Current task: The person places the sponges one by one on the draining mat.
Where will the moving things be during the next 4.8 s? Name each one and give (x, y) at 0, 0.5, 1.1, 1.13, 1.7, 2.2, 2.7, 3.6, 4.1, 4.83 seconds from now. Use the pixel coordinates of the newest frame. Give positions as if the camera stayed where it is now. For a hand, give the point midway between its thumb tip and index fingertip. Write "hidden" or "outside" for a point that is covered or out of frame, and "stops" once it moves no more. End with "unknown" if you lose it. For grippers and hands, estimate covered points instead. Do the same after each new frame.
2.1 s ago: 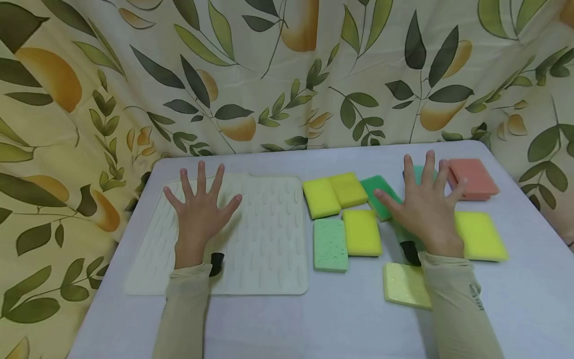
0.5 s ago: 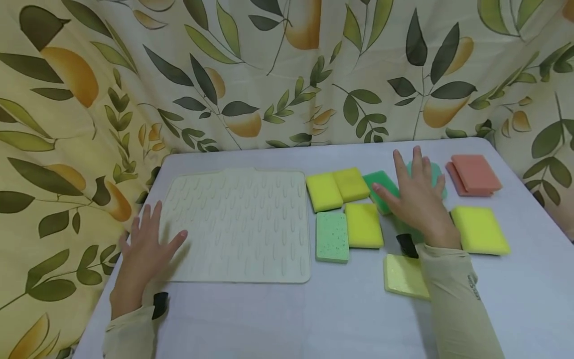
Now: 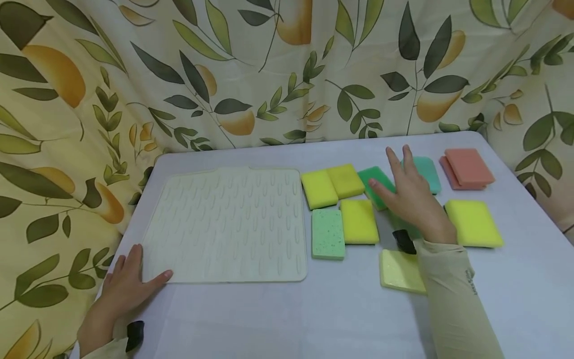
right hand: (389, 164) (384, 168) (373, 198) (373, 199) (370, 212) (373, 212) (375, 207) (446, 207) (455, 198) unknown

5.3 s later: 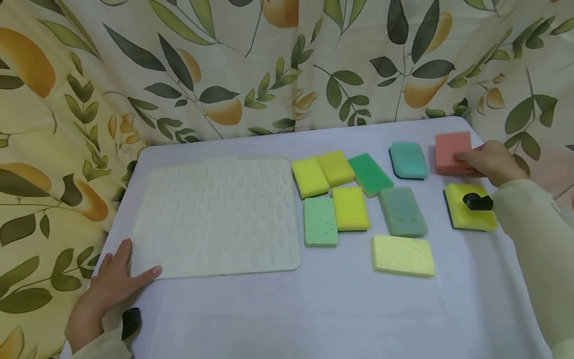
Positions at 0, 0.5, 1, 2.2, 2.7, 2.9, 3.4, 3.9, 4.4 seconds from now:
pink sponge: (454, 153) (448, 131) (372, 130) (228, 169) (181, 174) (163, 175) (155, 176) stops
right hand: (476, 156) (465, 138) (390, 135) (247, 172) (201, 177) (185, 176) (175, 174) stops

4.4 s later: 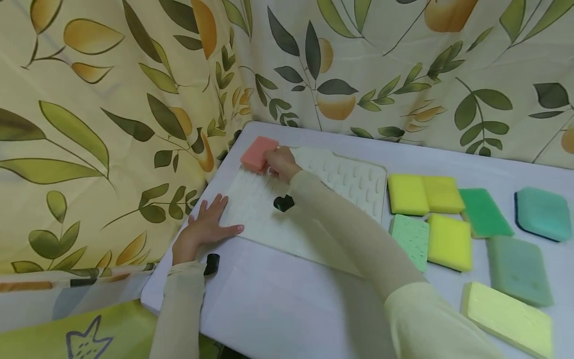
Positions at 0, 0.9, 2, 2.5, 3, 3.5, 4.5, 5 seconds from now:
right hand: (278, 158) (308, 149) (378, 172) (432, 178) (509, 192) (565, 203) outside (572, 220)

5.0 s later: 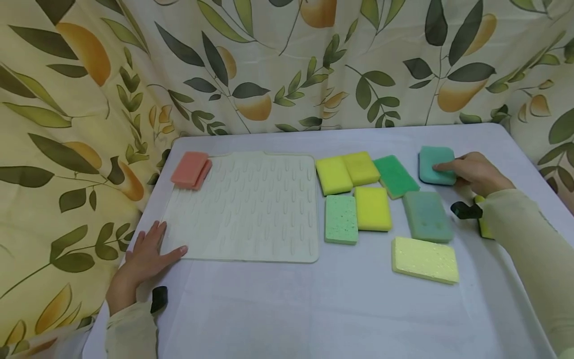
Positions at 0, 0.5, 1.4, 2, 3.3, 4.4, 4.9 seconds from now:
teal sponge with dark backing: (437, 166) (437, 165) (408, 143) (346, 145) (243, 169) (218, 171) (218, 172)
right hand: (453, 170) (460, 162) (434, 138) (368, 142) (264, 169) (241, 169) (241, 169)

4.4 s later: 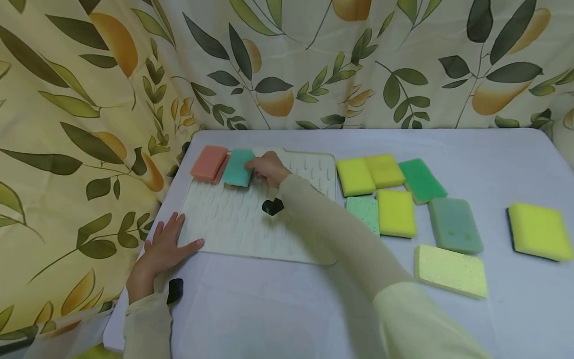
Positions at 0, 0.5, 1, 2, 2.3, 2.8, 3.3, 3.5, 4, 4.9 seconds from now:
right hand: (260, 166) (261, 166) (262, 163) (269, 163) (278, 162) (300, 162) (347, 167) (367, 169) (428, 169) (484, 208)

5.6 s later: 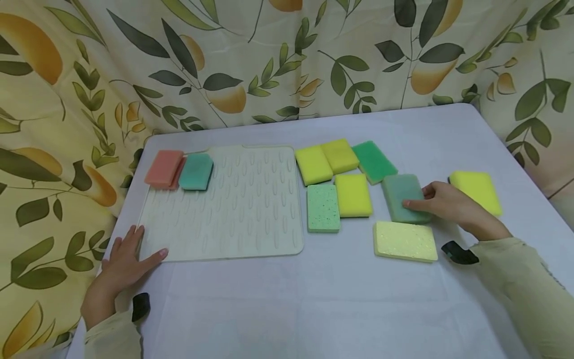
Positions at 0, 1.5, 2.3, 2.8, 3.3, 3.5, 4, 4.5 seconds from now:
gray-green sponge: (406, 198) (358, 179) (296, 176) (259, 175) (233, 170) (227, 168) (221, 169) (218, 171)
right hand: (425, 200) (385, 173) (323, 170) (284, 168) (258, 166) (251, 166) (243, 169) (242, 168)

